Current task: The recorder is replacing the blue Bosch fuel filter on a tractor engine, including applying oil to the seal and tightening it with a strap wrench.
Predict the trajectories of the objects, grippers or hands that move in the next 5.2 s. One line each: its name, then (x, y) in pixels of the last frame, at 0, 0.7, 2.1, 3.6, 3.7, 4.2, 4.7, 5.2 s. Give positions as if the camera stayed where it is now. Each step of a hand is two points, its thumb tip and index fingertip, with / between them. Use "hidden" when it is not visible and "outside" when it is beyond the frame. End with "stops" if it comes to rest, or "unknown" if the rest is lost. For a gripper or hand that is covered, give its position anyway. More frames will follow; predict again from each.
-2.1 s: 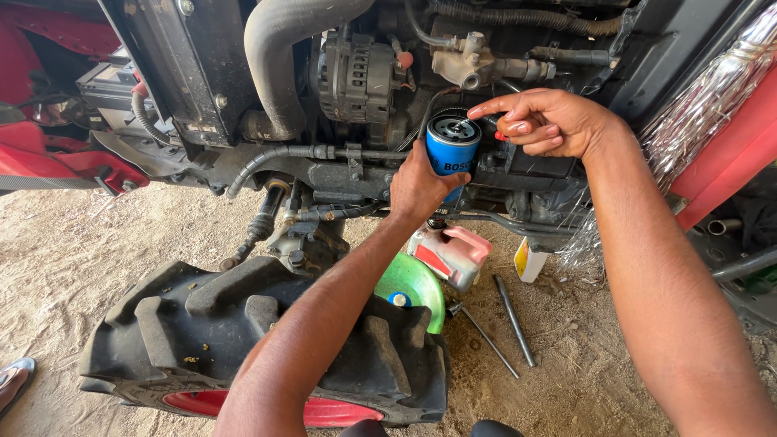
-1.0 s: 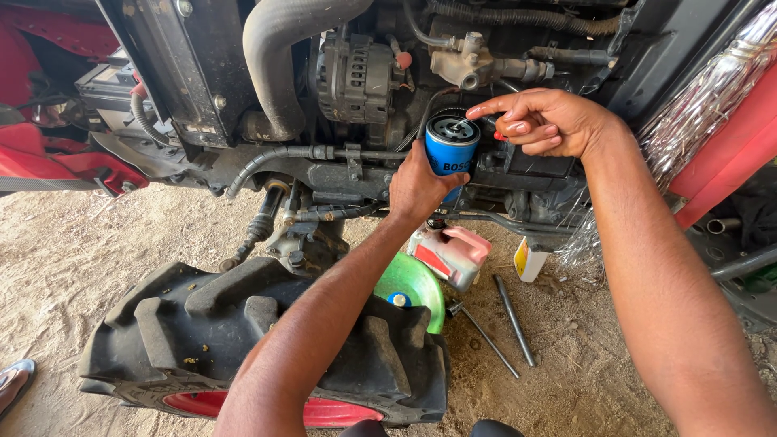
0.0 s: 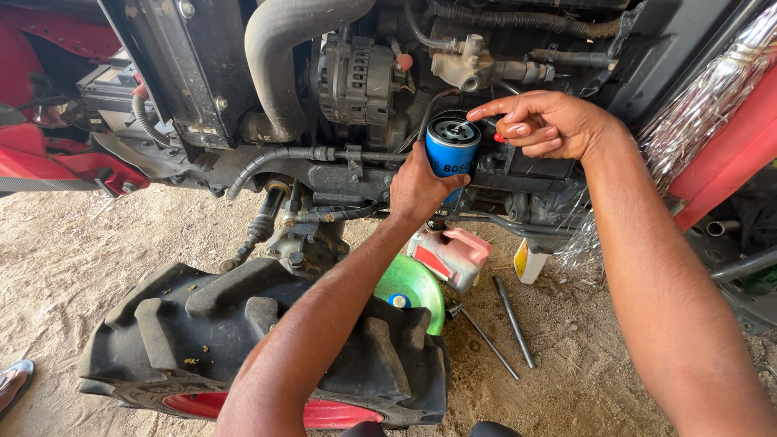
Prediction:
blue Bosch fuel filter: (452, 159) (452, 159) (452, 159) (455, 137) (456, 133) (461, 130) (460, 134) (465, 139)
left hand: (469, 182)/(429, 150) (468, 181)/(428, 148) (468, 181)/(428, 146) (477, 156)/(431, 135) (480, 152)/(432, 130) (480, 149)/(436, 128) (482, 156)/(437, 129) (485, 163)/(441, 130)
right hand: (512, 117)/(474, 119) (512, 118)/(474, 119) (512, 116)/(474, 116) (515, 100)/(493, 93) (521, 95)/(507, 89) (516, 111)/(518, 101) (507, 109)/(492, 85) (511, 108)/(492, 86)

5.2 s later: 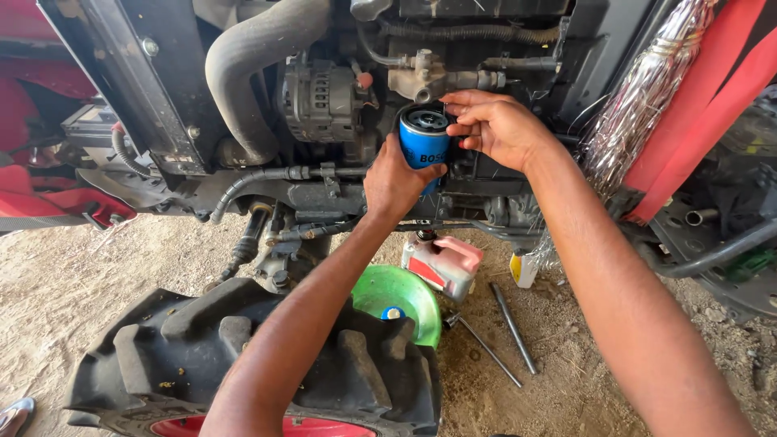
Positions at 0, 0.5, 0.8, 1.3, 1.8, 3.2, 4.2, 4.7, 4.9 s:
blue Bosch fuel filter: (425, 149) (423, 148) (427, 144) (422, 136) (423, 132) (423, 135) (419, 131) stops
left hand: (445, 170)/(402, 143) (444, 169)/(403, 142) (446, 159)/(404, 139) (445, 152)/(400, 132) (448, 145)/(395, 123) (450, 136)/(394, 103) (441, 127)/(392, 88) (441, 120)/(401, 87) (445, 118)/(394, 88)
right hand: (462, 117)/(445, 99) (462, 118)/(445, 98) (467, 124)/(461, 98) (444, 187)/(444, 175) (438, 172)/(432, 171) (446, 165)/(425, 158) (441, 160)/(419, 156) stops

